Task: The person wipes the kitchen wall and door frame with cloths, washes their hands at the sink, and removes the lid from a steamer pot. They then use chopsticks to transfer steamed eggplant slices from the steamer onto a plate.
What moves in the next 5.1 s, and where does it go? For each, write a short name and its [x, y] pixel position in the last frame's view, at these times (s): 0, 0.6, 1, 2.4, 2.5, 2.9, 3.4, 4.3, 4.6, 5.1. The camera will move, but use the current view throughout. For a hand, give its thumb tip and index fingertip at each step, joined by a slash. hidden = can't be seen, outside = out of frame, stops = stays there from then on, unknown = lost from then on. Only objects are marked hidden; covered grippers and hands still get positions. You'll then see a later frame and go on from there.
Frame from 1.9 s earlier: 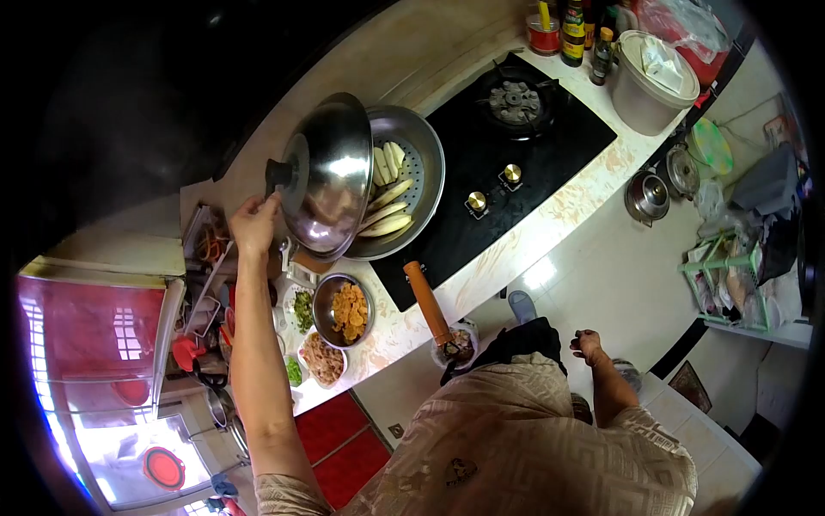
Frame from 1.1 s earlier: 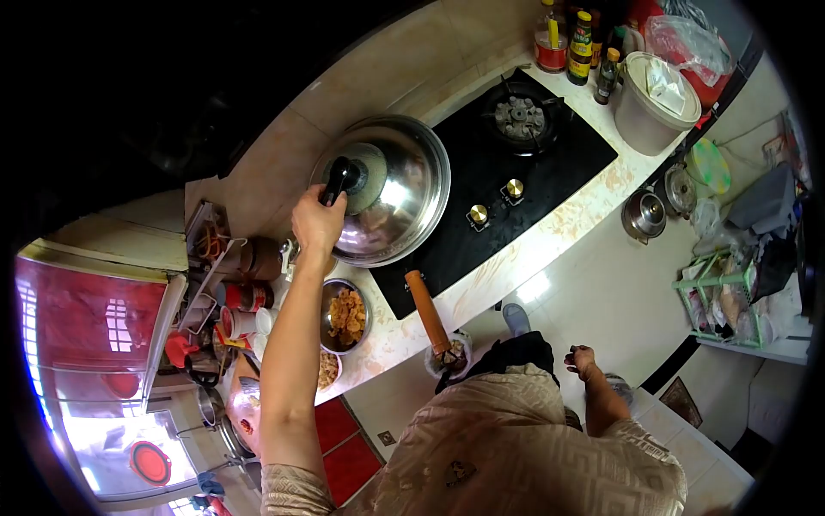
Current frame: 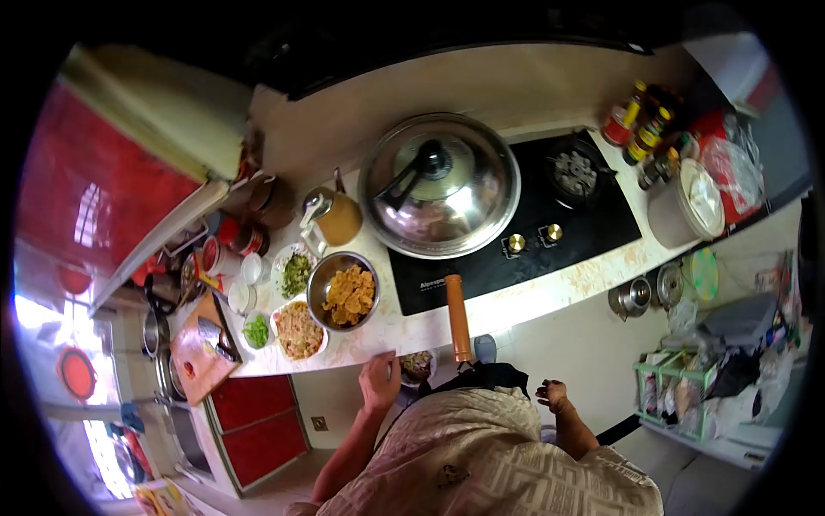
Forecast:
left hand: [395, 360]/[392, 354] [375, 426]/[377, 430] [369, 418]/[372, 420] [378, 432]/[381, 434] [381, 438]/[384, 441] [375, 437]/[380, 438] [375, 432]/[380, 435] [372, 422]/[377, 424] [369, 421]/[372, 420] [378, 434]/[381, 437]
right hand: [543, 379]/[542, 382] [540, 355]/[539, 357] [533, 352]/[536, 356] [516, 249]/[519, 232] [517, 247]/[519, 231] [514, 250]/[516, 235] [506, 246]/[520, 243] [427, 177]/[457, 167] [371, 185]/[417, 150] [424, 177]/[445, 151]

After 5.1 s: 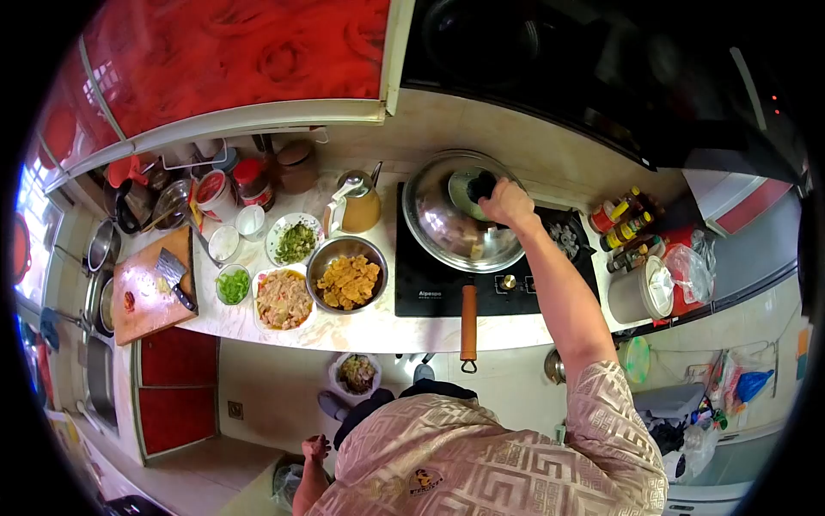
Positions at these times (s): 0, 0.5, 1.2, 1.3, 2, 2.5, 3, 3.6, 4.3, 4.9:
steel pot lid with black handle: [465, 212] [497, 190] [499, 201] [512, 207] [608, 274] [640, 274] [631, 277] [535, 260] [87, 390] [98, 388]
left hand: [323, 432]/[325, 435] [318, 414]/[321, 417] [311, 401]/[311, 405] [315, 400]/[316, 404] [318, 405]/[319, 408] [324, 404]/[324, 406] [312, 400]/[313, 404] [326, 424]/[328, 427] [280, 482]/[284, 482] [289, 502]/[292, 506]
right hand: [485, 199]/[504, 187] [531, 178]/[540, 180] [552, 204]/[558, 199] [566, 205]/[569, 202] [642, 282]/[638, 288] [662, 306]/[655, 306] [639, 299]/[631, 280] [527, 297]/[516, 297] [75, 390]/[78, 389] [82, 383]/[83, 378]

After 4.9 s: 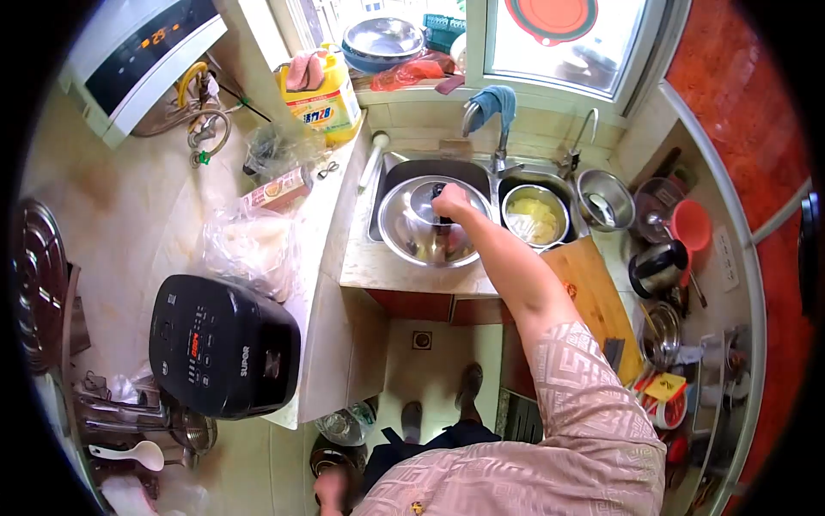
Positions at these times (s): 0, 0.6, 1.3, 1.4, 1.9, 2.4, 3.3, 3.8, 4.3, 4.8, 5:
pair of wooden chopsticks: [650, 321] [650, 321] [650, 321] [650, 321] [650, 321] [650, 321] [649, 320] [601, 446] outside hidden hidden
left hand: [351, 478]/[347, 477] [367, 458]/[358, 459] [390, 482]/[388, 484] [385, 476]/[385, 478] [423, 273]/[421, 273] [509, 280]/[512, 281] [641, 309]/[634, 320] [647, 317]/[643, 324] outside outside [489, 515]/[482, 514]
right hand: [439, 204]/[444, 201] [431, 195]/[434, 197] [429, 197]/[434, 201] [430, 196]/[434, 202] [461, 229]/[460, 229] [532, 381]/[527, 382] [512, 512]/[508, 510] [528, 500]/[531, 498] outside unknown

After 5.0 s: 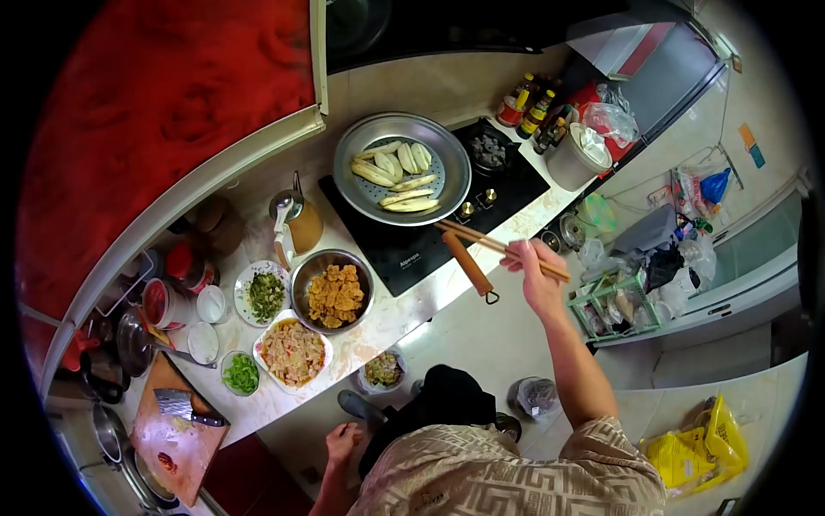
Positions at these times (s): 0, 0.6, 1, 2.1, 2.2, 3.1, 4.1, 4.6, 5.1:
pair of wooden chopsticks: [503, 249] [476, 132] [478, 132] [487, 133] [489, 132] [535, 153] [496, 152] [459, 155] [457, 160]
left hand: [352, 423]/[357, 426] [403, 432]/[404, 437] [399, 426]/[403, 427] [394, 412]/[394, 414] [398, 379]/[396, 380] [427, 150]/[421, 150] [428, 252]/[423, 256] [431, 276]/[427, 278] [429, 283]/[425, 285]
right hand: [524, 241]/[509, 249] [467, 132]/[468, 144] [469, 133]/[467, 144] [477, 137]/[473, 148] [481, 137]/[475, 147] [535, 173]/[526, 180] [488, 178]/[482, 172] [455, 171]/[454, 173] [471, 144]/[459, 162]

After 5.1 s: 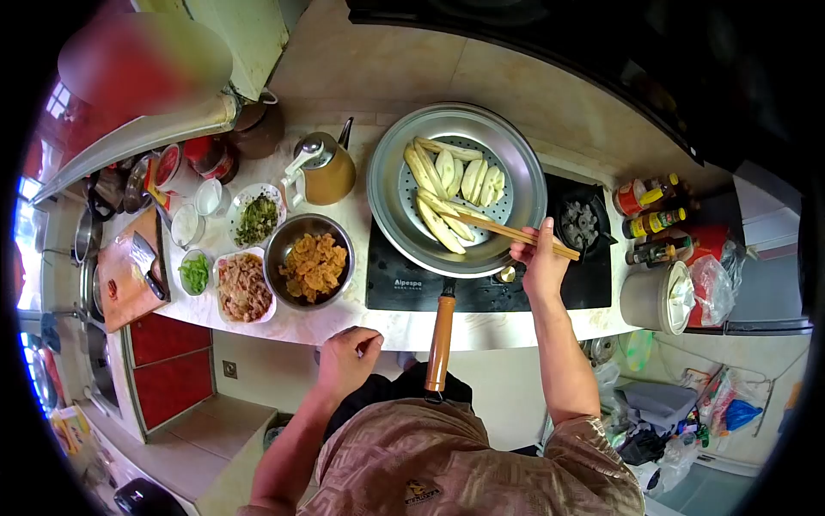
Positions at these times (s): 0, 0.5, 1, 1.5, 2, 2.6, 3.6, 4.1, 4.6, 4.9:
pair of wooden chopsticks: [513, 233] [505, 233] [478, 255] [455, 242] [540, 357] [504, 379] [377, 418] hidden hidden hidden
white plate with orange flowers: hidden hidden hidden hidden hidden hidden [276, 319] [286, 326] [273, 331] [241, 369]
black-fronted dish drawer: hidden hidden [254, 339] [254, 339] [254, 339] [299, 314] [270, 355] [270, 355] [270, 355] [263, 350]
left hand: [379, 341]/[375, 338] [378, 348]/[376, 343] [294, 410]/[283, 397] [245, 452]/[249, 448] [299, 376]/[301, 373] [281, 304]/[292, 291] [269, 367]/[278, 364] [262, 306]/[256, 304] [254, 334]/[252, 337] [224, 383]/[230, 385]
right hand: [551, 220]/[524, 230] [544, 220]/[519, 229] [473, 230]/[484, 230] [472, 228]/[480, 233] [573, 391]/[576, 353] [545, 403]/[530, 390] [391, 414]/[389, 420] [334, 404]/[331, 401] [312, 401]/[310, 394] [304, 385]/[305, 372]

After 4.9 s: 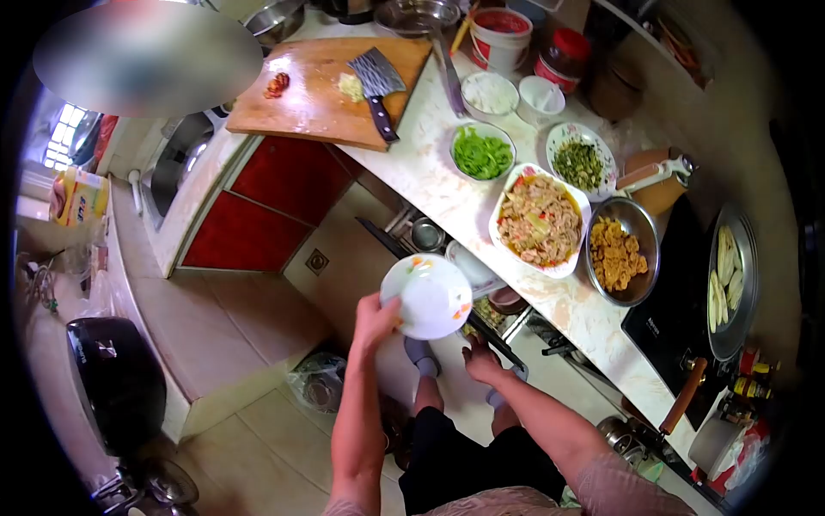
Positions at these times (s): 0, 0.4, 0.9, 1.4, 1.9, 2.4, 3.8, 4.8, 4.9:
pair of wooden chopsticks: hidden hidden [601, 448] [758, 359] [757, 340] [760, 342] [761, 345] [760, 353] [765, 360]
white plate with orange flowers: [427, 297] [202, 246] [218, 185] [621, 358] [667, 338] [697, 311] [697, 315] [708, 314] [709, 312]
black-fronted dish drawer: [445, 286] [462, 258] [558, 343] hidden hidden hidden hidden hidden hidden
pair of long eggplant slices: [715, 302] [715, 302] [715, 302] [715, 302] [715, 298] [730, 271] [652, 289] [667, 289] [668, 289]
left hand: [397, 300]/[398, 305] [193, 277]/[197, 279] [207, 231]/[216, 219] [603, 388]/[601, 375] [660, 355]/[651, 343] [691, 323]/[685, 305] [694, 332]/[689, 310] [705, 330]/[701, 308] [706, 329]/[702, 307]
right hand: [463, 352]/[468, 338] [482, 310]/[488, 315] [629, 449]/[613, 446] [760, 362]/[757, 360] [760, 342]/[754, 346] [769, 363]/[758, 354] [769, 346]/[760, 347] [772, 361]/[760, 358] [778, 370]/[766, 364]

